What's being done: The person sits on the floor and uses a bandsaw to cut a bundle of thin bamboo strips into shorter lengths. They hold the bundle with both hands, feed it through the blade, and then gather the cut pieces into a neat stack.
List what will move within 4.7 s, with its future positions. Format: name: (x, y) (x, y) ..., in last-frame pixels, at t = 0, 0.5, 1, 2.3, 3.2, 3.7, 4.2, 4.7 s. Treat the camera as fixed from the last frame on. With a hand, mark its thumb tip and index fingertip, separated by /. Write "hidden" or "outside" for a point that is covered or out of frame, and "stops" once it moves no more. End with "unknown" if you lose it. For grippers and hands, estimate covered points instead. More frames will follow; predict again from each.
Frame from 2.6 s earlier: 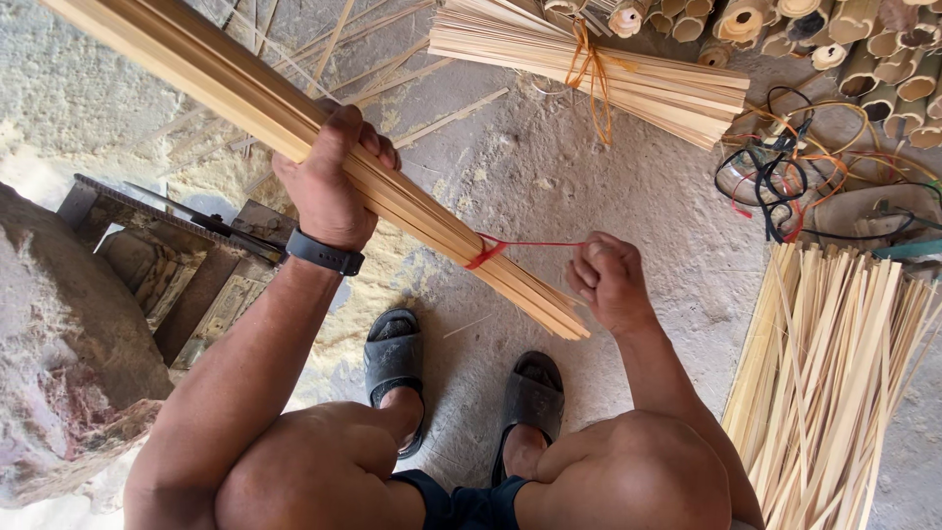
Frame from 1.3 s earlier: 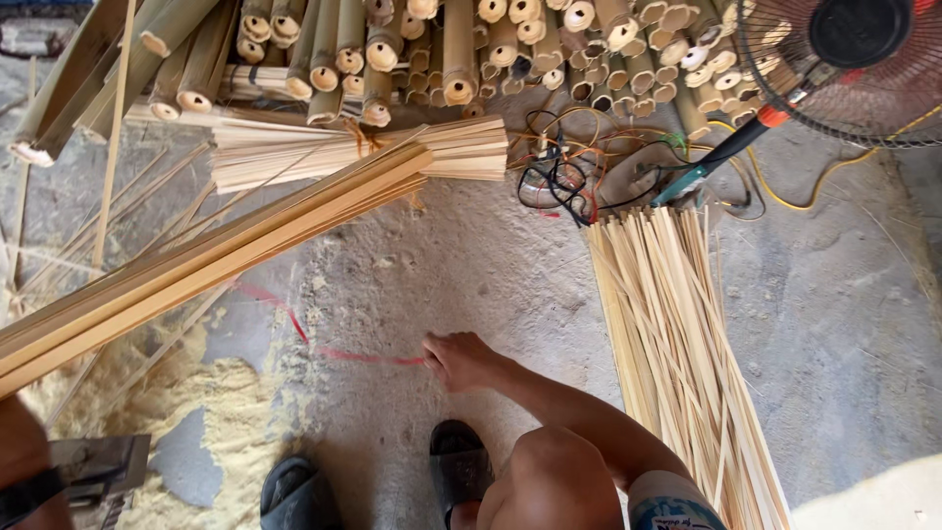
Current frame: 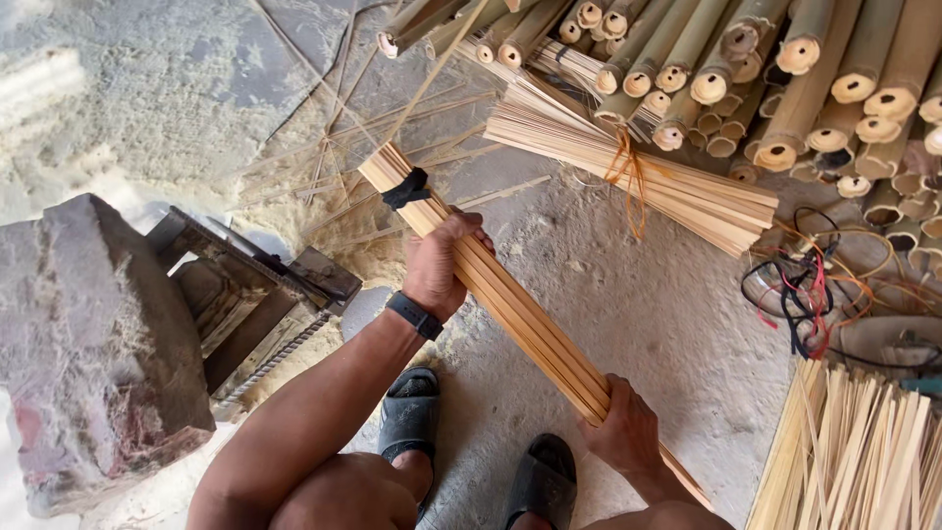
bundle of thin bamboo strips: (523, 321) (540, 308) (623, 99) hidden (499, 165) (480, 278) (530, 413) (463, 415)
black rubber strap: (406, 188) (463, 176) hidden (872, 474) (794, 298) (756, 213) (756, 213) hidden
left hand: (470, 221)/(468, 219) (507, 207)/(509, 207) outside unknown
right hand: (575, 412)/(604, 374) (451, 208)/(483, 160) outside (862, 451)/(852, 432) unknown

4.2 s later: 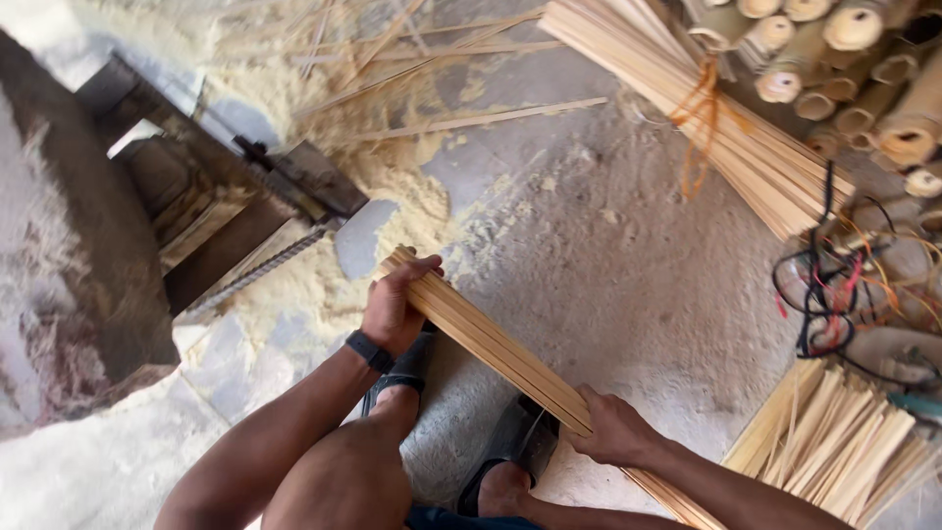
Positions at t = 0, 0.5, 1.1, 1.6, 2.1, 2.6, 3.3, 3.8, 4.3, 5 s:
bundle of thin bamboo strips: (542, 386) (468, 375) (439, 360) (441, 351) (432, 355) (433, 351) (427, 349) (425, 351) (434, 352) (434, 354)
single thin bamboo strip: hidden (455, 321) (411, 299) (424, 291) (493, 311) stops
single thin bamboo strip: hidden hidden hidden hidden (450, 289) (447, 281) (435, 283) (439, 287) (504, 302) (521, 306)
left hand: (420, 261)/(429, 251) (370, 272)/(384, 262) (350, 260)/(354, 251) stops
right hand: (568, 439)/(572, 402) (422, 298)/(425, 291) (375, 251)/(383, 250) (388, 251)/(395, 250) (384, 256)/(385, 245) (371, 243)/(373, 235) (359, 245)/(359, 231) (355, 240)/(356, 231) (402, 273)/(400, 268) (356, 239)/(360, 235)

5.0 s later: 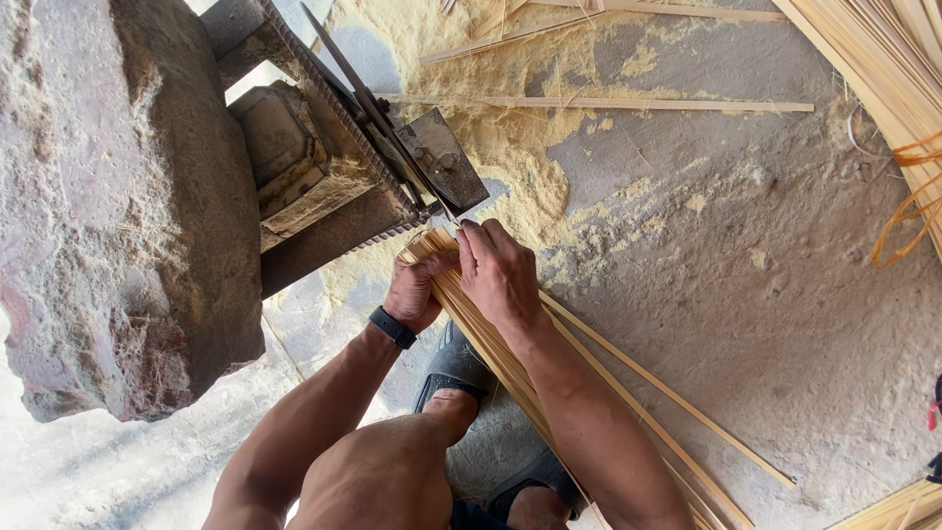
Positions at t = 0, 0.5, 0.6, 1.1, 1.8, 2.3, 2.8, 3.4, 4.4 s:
right hand: (464, 235)/(467, 230) (499, 271)/(500, 261) (484, 255)/(487, 244) (504, 260)/(505, 253) (466, 235)/(467, 231) (508, 297)/(512, 284) (508, 273)/(510, 272) (505, 264)/(507, 260) (512, 287)/(521, 269)

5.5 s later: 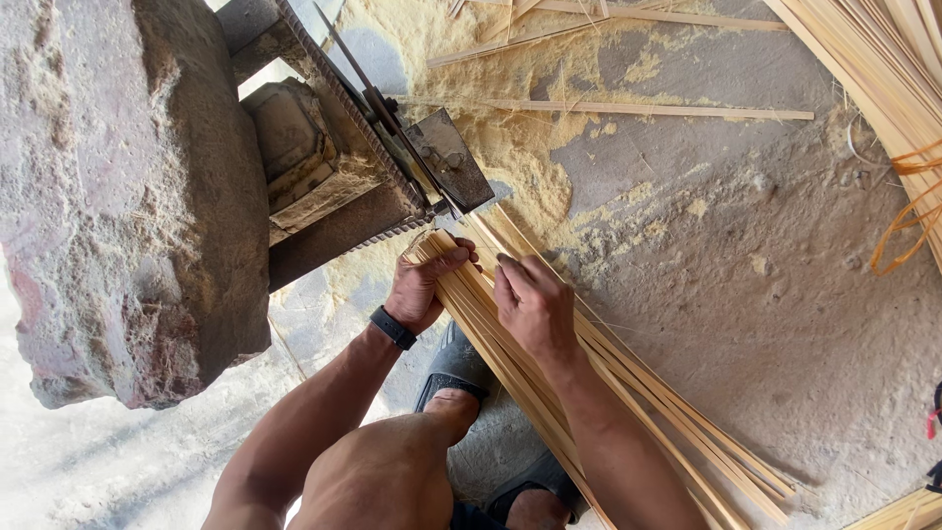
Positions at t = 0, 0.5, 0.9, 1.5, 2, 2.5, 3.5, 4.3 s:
right hand: (499, 269)/(500, 259) (498, 260)/(502, 250) (497, 281)/(500, 275) (467, 236)/(470, 237) (504, 281)/(506, 273) (469, 244)/(473, 235) (500, 255)/(501, 252) (476, 242)/(478, 245)

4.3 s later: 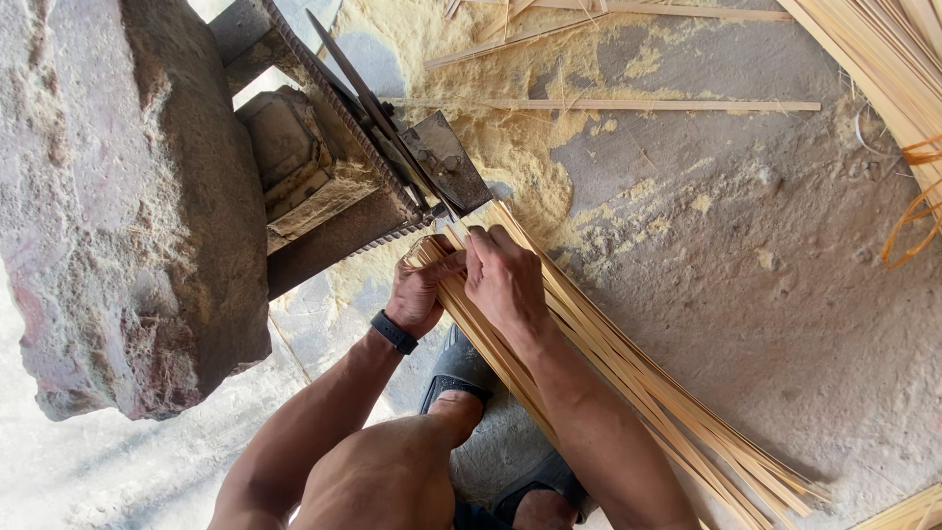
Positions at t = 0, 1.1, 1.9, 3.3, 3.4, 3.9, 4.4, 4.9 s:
right hand: (476, 244)/(478, 247) (507, 286)/(515, 267) (479, 251)/(481, 250) (470, 249)/(470, 237) (486, 257)/(487, 243) (510, 304)/(512, 293) (508, 280)/(510, 275) (466, 239)/(477, 250)

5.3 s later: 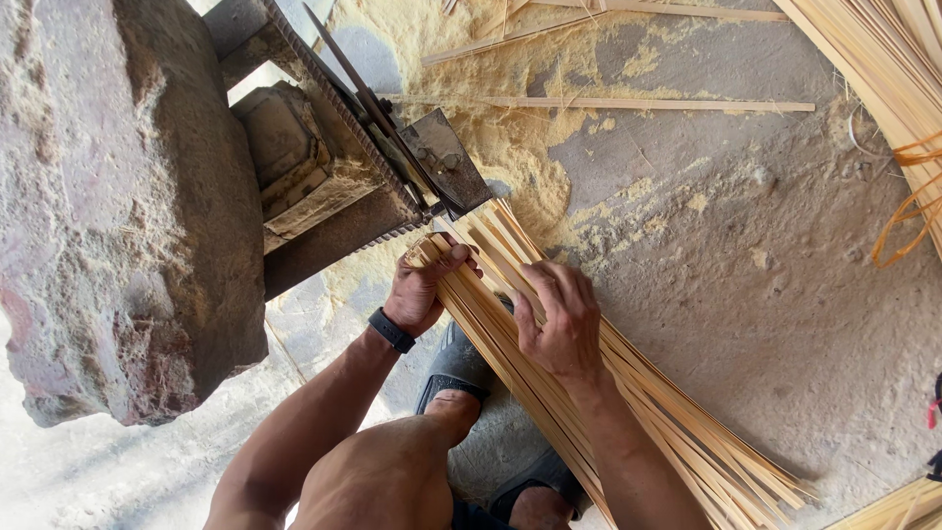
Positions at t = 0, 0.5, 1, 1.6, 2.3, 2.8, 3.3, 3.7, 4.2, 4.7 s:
right hand: (516, 286)/(522, 272) (467, 245)/(470, 236) (510, 289)/(513, 278) (496, 260)/(500, 251) (479, 249)/(482, 247) (510, 279)/(518, 263) (470, 244)/(472, 235) (512, 290)/(517, 274) (472, 249)/(474, 246) (501, 284)/(504, 272)

